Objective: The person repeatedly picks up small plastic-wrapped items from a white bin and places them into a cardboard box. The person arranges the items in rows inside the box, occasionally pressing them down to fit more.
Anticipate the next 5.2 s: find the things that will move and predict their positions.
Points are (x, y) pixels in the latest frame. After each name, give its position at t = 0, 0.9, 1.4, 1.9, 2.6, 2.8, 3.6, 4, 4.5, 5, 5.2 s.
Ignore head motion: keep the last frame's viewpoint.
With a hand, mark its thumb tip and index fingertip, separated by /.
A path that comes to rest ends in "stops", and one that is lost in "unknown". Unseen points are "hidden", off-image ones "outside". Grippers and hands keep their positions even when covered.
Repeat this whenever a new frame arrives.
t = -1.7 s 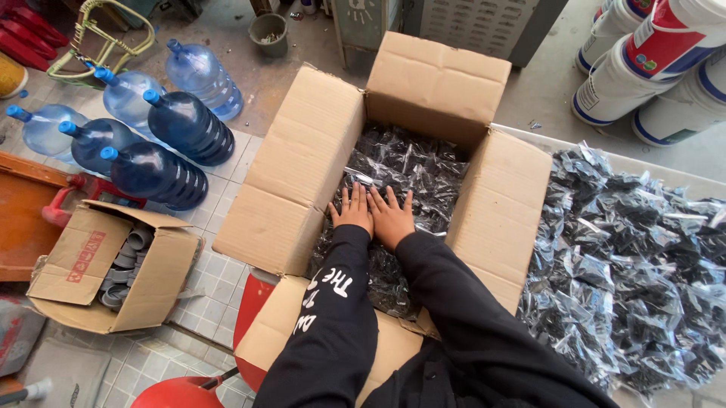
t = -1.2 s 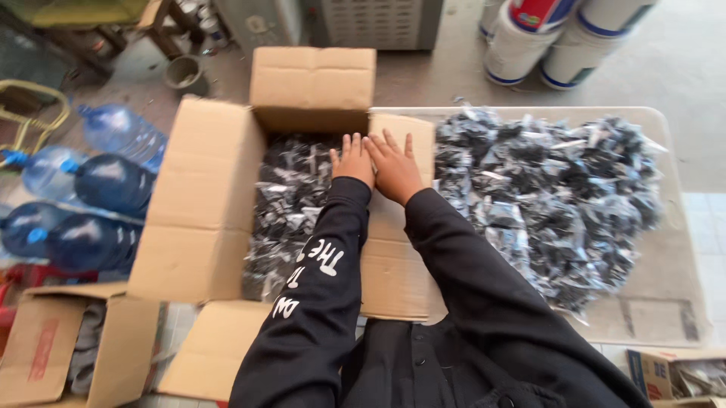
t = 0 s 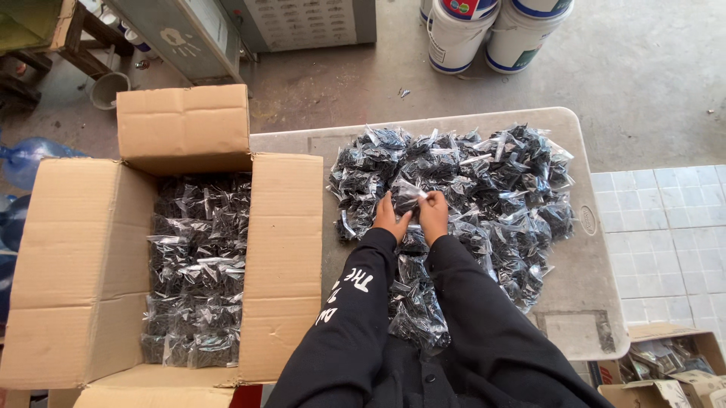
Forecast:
small black item in clear plastic wrap: (407, 198) (210, 218) (184, 245) (195, 242) hidden hidden hidden hidden hidden hidden hidden
small black item in clear plastic wrap: hidden hidden hidden hidden (398, 223) (413, 230) (411, 219) (376, 214) (217, 235) (204, 259) (210, 260)
left hand: (417, 209)/(391, 184) (207, 224)/(201, 217) (198, 269)/(182, 238) (196, 266)/(190, 238) (406, 232)/(399, 201) (419, 235)/(408, 218) (424, 213)/(413, 209) (384, 209)/(372, 207) (227, 244)/(220, 230) (219, 278)/(203, 246) (224, 275)/(205, 247)
right hand: (418, 191)/(421, 190) (192, 224)/(222, 198) (198, 290)/(184, 258) (196, 281)/(186, 254) (400, 227)/(384, 209) (410, 240)/(408, 217) (407, 214)/(416, 208) (374, 204)/(386, 195) (213, 248)/(210, 214) (216, 275)/(206, 249) (220, 278)/(209, 251)

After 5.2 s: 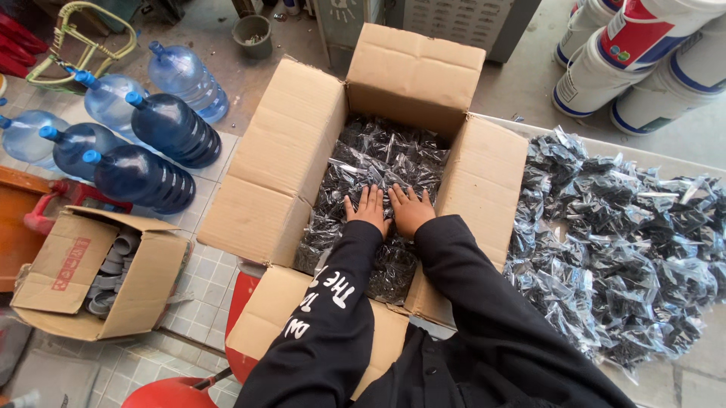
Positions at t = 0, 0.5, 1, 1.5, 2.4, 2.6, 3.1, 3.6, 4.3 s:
small black item in clear plastic wrap: hidden hidden hidden (682, 292) (700, 279) (704, 273) (674, 265) (552, 185) (401, 191)
left hand: (395, 219)/(384, 187) (399, 224)/(397, 190) (552, 222)/(559, 183) (679, 306)/(699, 277) (710, 306)/(702, 271) outside/(703, 268) (703, 278)/(675, 258) (572, 202)/(551, 176) (400, 213)/(401, 183)
right hand: (394, 221)/(387, 192) (399, 211)/(392, 189) (555, 213)/(574, 173) (672, 299)/(696, 276) (695, 278)/(706, 275) (714, 270)/(717, 274) (696, 254)/(696, 263) (560, 187)/(569, 174) (409, 210)/(404, 193)

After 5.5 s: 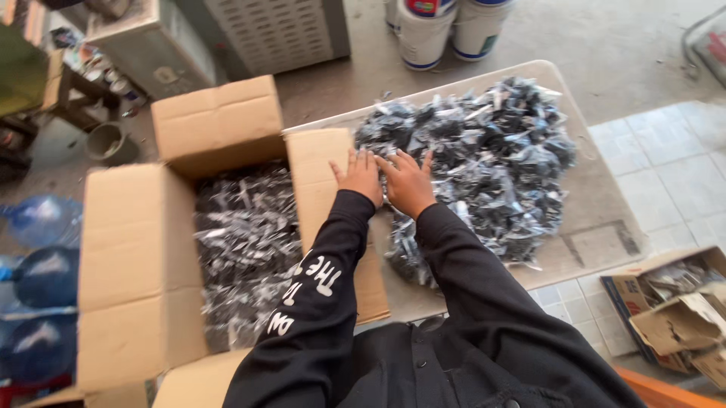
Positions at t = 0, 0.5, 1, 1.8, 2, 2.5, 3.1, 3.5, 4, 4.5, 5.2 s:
small black item in clear plastic wrap: hidden hidden (483, 178) (451, 168) (411, 176) (272, 205) (277, 227) (282, 229) hidden hidden hidden
left hand: (379, 186)/(373, 152) (487, 196)/(496, 158) (483, 185)/(484, 168) (466, 169)/(451, 164) (424, 170)/(411, 166) (282, 214)/(275, 208) (288, 250)/(278, 221) (288, 249)/(284, 222) (309, 205)/(297, 179) (472, 208)/(471, 176) (486, 176)/(466, 175)
right hand: (384, 176)/(369, 155) (504, 184)/(492, 161) (481, 189)/(481, 167) (451, 168)/(458, 161) (408, 184)/(413, 162) (262, 218)/(261, 184) (281, 252)/(282, 235) (279, 268)/(281, 244) (303, 205)/(292, 191) (458, 193)/(472, 179) (473, 170)/(483, 162)

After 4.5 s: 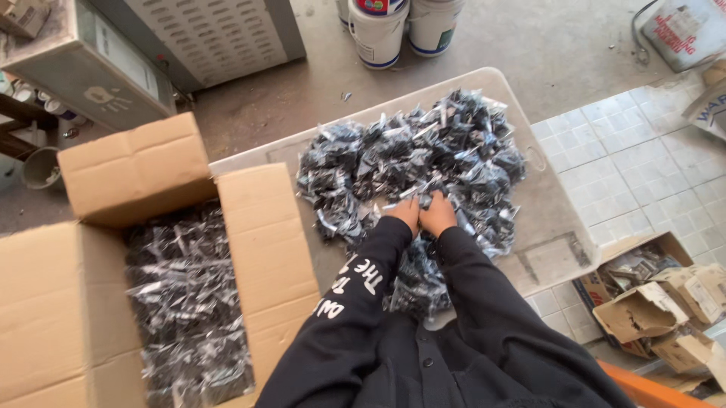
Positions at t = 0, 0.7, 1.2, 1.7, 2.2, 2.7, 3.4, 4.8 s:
small black item in clear plastic wrap: (423, 199) (426, 188) (379, 190) (218, 247) (146, 334) (148, 337) hidden hidden
left hand: (428, 225)/(426, 191) (439, 193)/(421, 190) (400, 185)/(381, 169) (234, 253)/(204, 229) (175, 350)/(128, 327) (167, 347)/(144, 321) (295, 235)/(284, 202) (418, 175)/(405, 175)
right hand: (414, 211)/(428, 193) (426, 188)/(436, 177) (380, 183)/(378, 167) (220, 255)/(209, 227) (158, 351)/(130, 331) (148, 366)/(126, 337) (290, 228)/(259, 204) (407, 176)/(417, 173)

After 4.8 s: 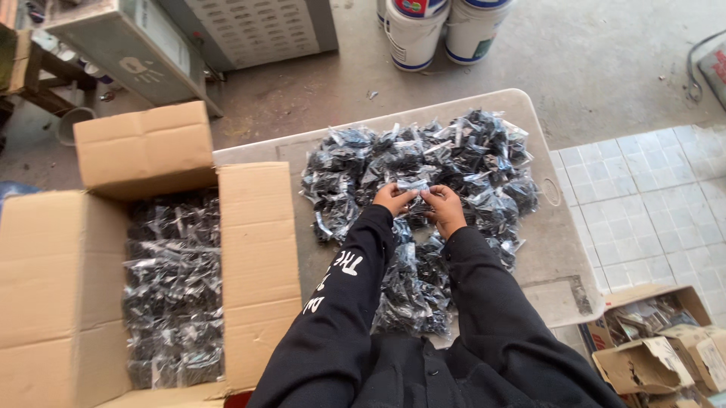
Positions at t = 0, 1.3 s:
small black item in clear plastic wrap: (414, 192) (145, 315)
left hand: (427, 190)/(414, 187) (153, 319)/(129, 296)
right hand: (416, 189)/(427, 187) (153, 329)/(129, 310)

